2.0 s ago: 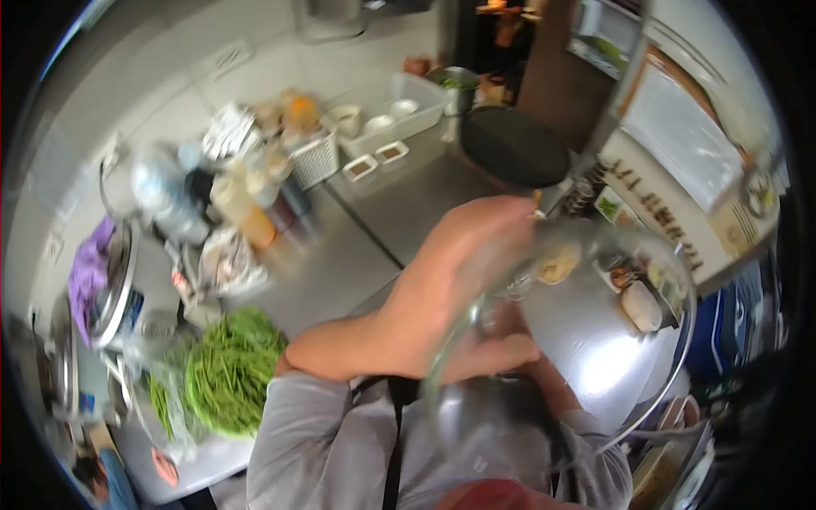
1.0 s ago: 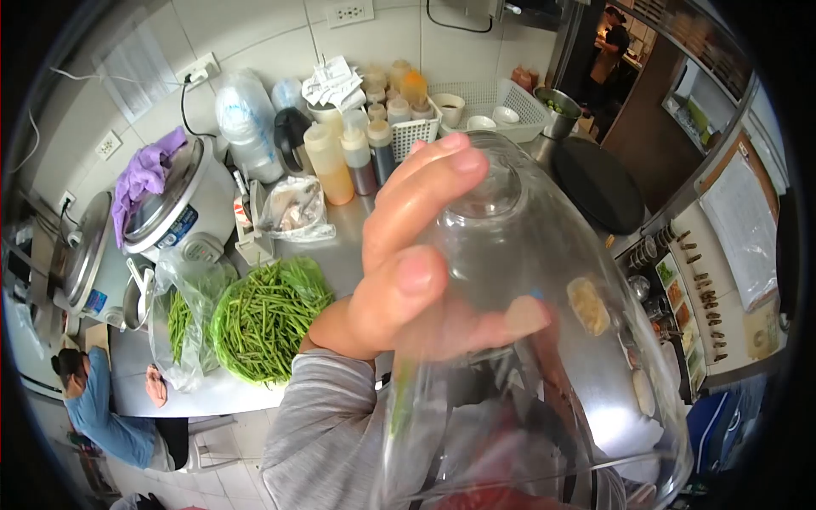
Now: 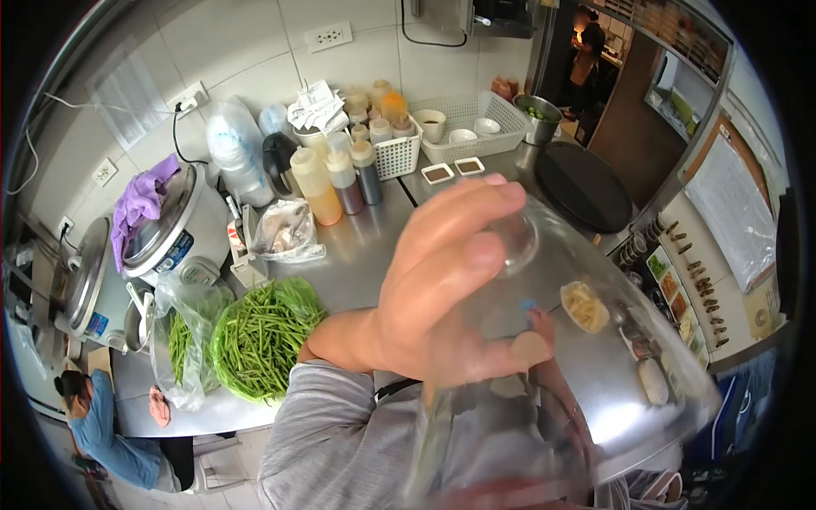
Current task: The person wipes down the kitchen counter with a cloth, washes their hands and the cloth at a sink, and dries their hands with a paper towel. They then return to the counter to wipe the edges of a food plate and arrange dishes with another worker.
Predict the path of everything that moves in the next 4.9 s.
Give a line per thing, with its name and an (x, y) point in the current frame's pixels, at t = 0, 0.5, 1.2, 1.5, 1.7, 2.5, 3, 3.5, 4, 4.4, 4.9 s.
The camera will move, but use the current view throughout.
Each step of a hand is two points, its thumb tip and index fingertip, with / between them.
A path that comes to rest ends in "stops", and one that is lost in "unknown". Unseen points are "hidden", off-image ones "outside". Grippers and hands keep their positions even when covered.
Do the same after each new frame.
clear drinking glass: (555, 351) (405, 220) (346, 240) hidden hidden hidden hidden hidden hidden hidden hidden
blue cleaning cloth: (528, 306) (520, 299) (539, 357) (597, 461) (607, 478) outside (666, 436) (676, 395) (620, 434) (595, 389) (355, 476)
left hand: (544, 331)/(501, 216) (428, 239)/(390, 202) (343, 214)/(303, 225) (370, 220)/(330, 235) (463, 245)/(423, 239) (635, 449)/(647, 429) (635, 449)/(645, 429) (633, 444)/(640, 430) outside outside outside
right hand: (526, 315)/(525, 305) (526, 312)/(526, 299) (514, 366)/(515, 354) (583, 463)/(595, 455) (596, 477)/(609, 471) outside (678, 429)/(675, 423) (678, 390)/(683, 380) (602, 454)/(602, 442) (570, 400)/(567, 386) (350, 478)/(342, 469)

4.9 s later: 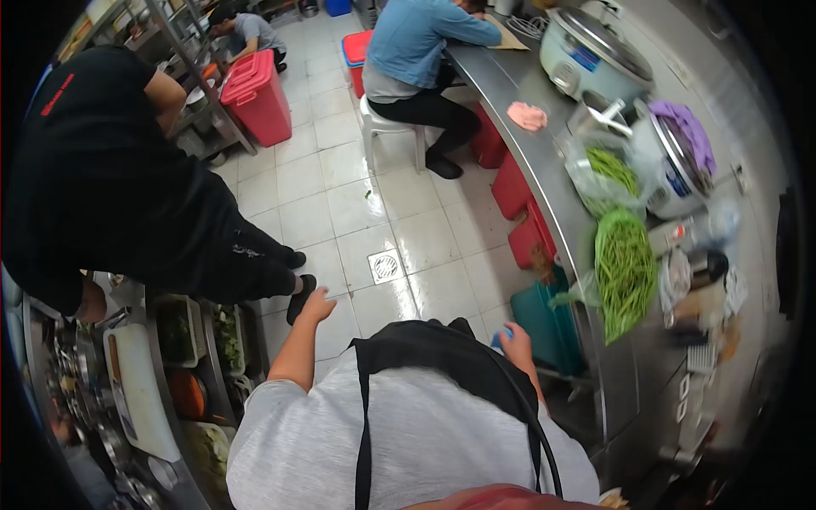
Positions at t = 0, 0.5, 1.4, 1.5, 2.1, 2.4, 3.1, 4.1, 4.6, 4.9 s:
blue cleaning cloth: (501, 338) (403, 183) (320, 57) (312, 55) (354, 60) (343, 40) (325, 11) outside outside outside
left hand: (335, 301)/(326, 289) (308, 324)/(300, 328) (263, 155)/(259, 163) (259, 147)/(256, 155) (251, 60)/(249, 64) (272, 35)/(270, 37) (268, 18)/(266, 20) (262, 26)/(261, 28) (243, 14)/(242, 15) outside/(245, 1)
right hand: (502, 334)/(507, 325) (401, 182)/(398, 176) (316, 56)/(315, 57) (309, 54)/(307, 54) (349, 59)/(353, 59) (350, 49)/(355, 51) (323, 9)/(325, 10) outside outside outside

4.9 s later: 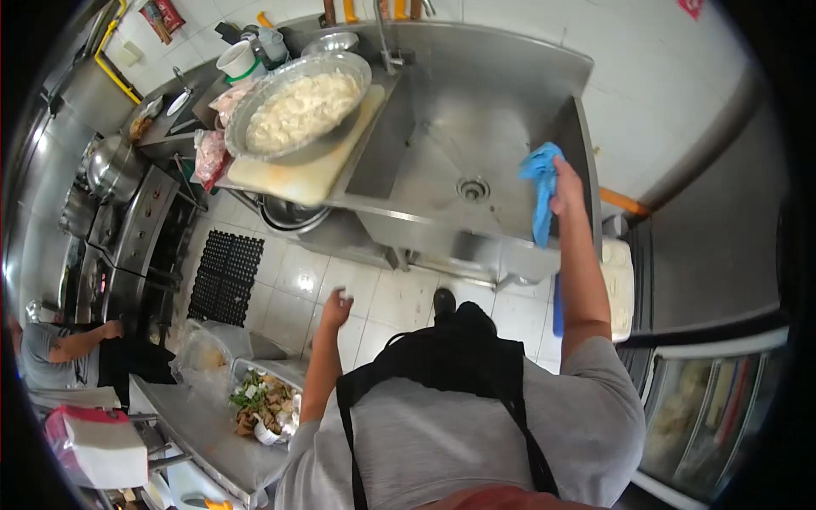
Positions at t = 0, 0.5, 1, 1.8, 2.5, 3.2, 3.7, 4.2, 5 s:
blue cleaning cloth: (542, 185) (418, 64) (412, 76) (429, 71) (438, 66) (434, 78) (437, 80) (435, 74) (453, 94)
left hand: (352, 299)/(342, 287) (346, 359)/(341, 360) (265, 273)/(263, 275) (389, 29)/(390, 22) (427, 51)/(437, 55) (428, 57)/(437, 62) (424, 73)/(432, 76) (428, 66)/(436, 74) (418, 72)/(428, 78)
right hand: (556, 158)/(545, 159) (412, 46)/(411, 47) (417, 72)/(419, 70) (420, 55)/(423, 60) (442, 40)/(440, 45) (418, 42)/(421, 49) (439, 65)/(440, 68) (423, 62)/(429, 71) (429, 54)/(425, 64)

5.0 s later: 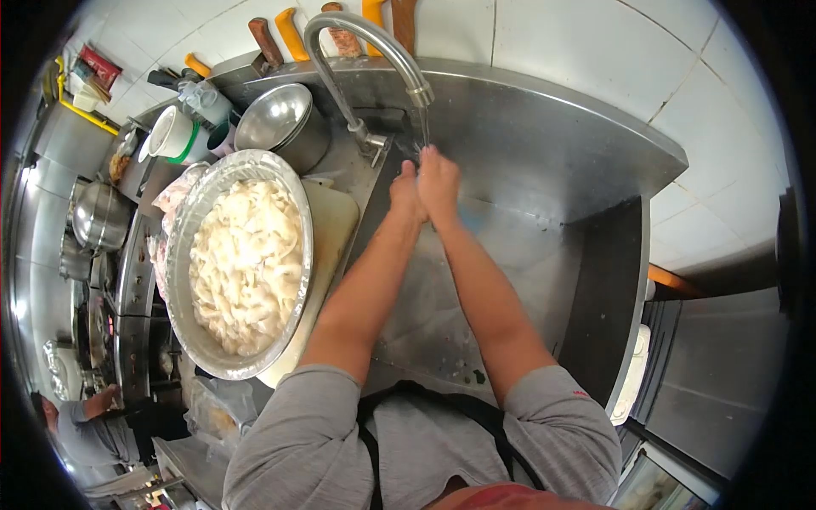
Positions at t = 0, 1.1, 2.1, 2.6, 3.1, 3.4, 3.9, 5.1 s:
blue cleaning cloth: (464, 217) (439, 202) (445, 210) (433, 215) (458, 190) (437, 196) (435, 189) (440, 190)
left hand: (411, 162)/(429, 169) (422, 165)/(431, 172) (408, 168)/(422, 173) (434, 183)/(438, 183) (428, 171)/(434, 178) (415, 159)/(428, 174) (428, 159)/(429, 160) (456, 197)/(456, 186)
right hand: (426, 149)/(419, 162) (411, 191)/(424, 192) (413, 165)/(411, 178) (417, 170)/(412, 173) (410, 179)/(421, 184) (413, 177)/(417, 185) (427, 190)/(437, 166) (440, 170)/(423, 164)

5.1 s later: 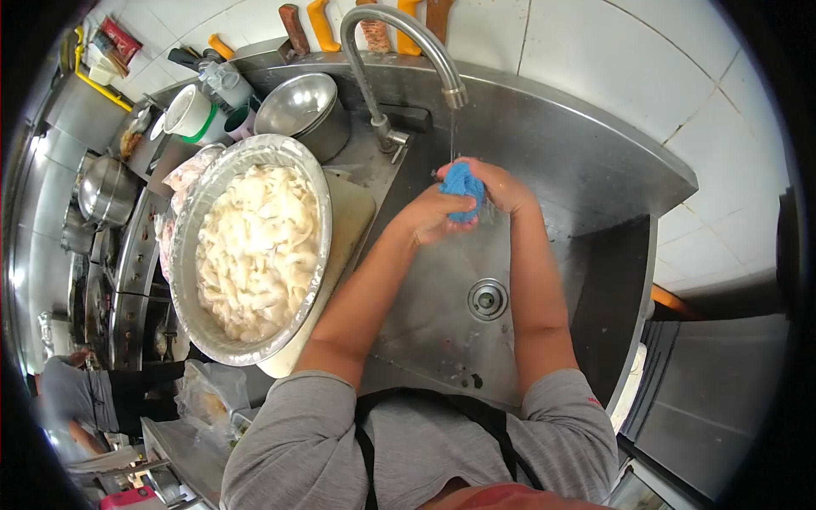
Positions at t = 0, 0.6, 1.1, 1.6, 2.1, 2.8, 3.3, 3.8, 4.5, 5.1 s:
blue cleaning cloth: (462, 191) (468, 203) (445, 245) (425, 281) (355, 367) (311, 506) outside outside outside outside
metal faucet handle: (399, 143) (399, 143) (399, 143) (399, 143) (406, 125) hidden hidden hidden hidden hidden
left hand: (477, 199)/(477, 189) (487, 216)/(480, 208) (469, 214)/(457, 208) (432, 305)/(409, 281) (365, 391)/(349, 358) (318, 509)/(305, 506) outside outside outside outside
right hand: (463, 172)/(446, 165) (453, 174)/(449, 180) (442, 173)/(448, 185) (423, 156)/(422, 148) (409, 127)/(407, 126) (439, 340)/(450, 325) (325, 465)/(322, 450) outside/(322, 509) (316, 502)/(311, 484) (308, 471)/(308, 452)

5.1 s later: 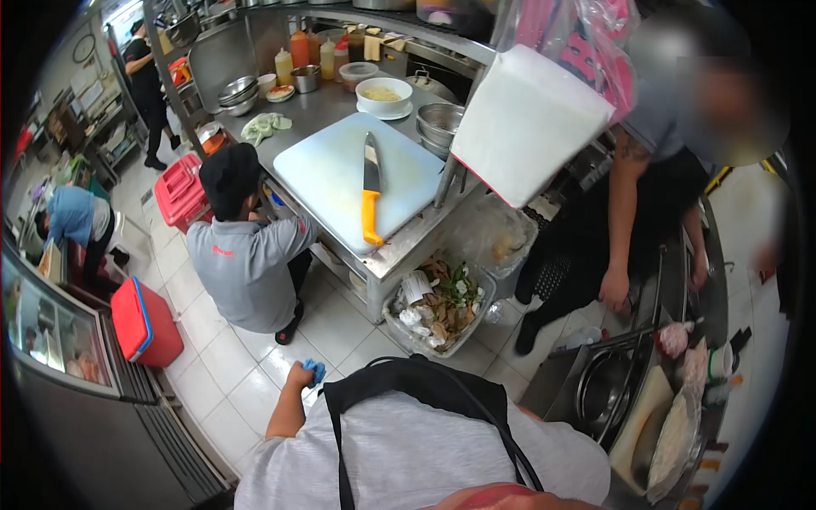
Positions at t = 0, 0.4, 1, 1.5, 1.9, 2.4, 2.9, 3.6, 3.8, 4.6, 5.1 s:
blue cleaning cloth: (312, 371) (312, 374) (312, 334) (303, 346) (298, 350) (286, 359) (309, 474) outside outside (163, 431) (140, 398)
white paper towel: hidden hidden hidden hidden (588, 91) (504, 123) (154, 344) hidden hidden (31, 321) (29, 273)
left hand: (312, 372)/(303, 369) (321, 371)/(305, 372) (314, 330)/(303, 332) (303, 341)/(296, 341) (297, 346)/(293, 345) (282, 356)/(276, 355) (302, 469)/(297, 475) outside outside (160, 432)/(161, 435) (140, 397)/(141, 402)
right hand: (460, 396)/(470, 393) (470, 322)/(472, 309) (548, 51)/(550, 50) (532, 290)/(533, 285) (521, 315)/(521, 311) (585, 13)/outside (168, 342)/(155, 347) unknown

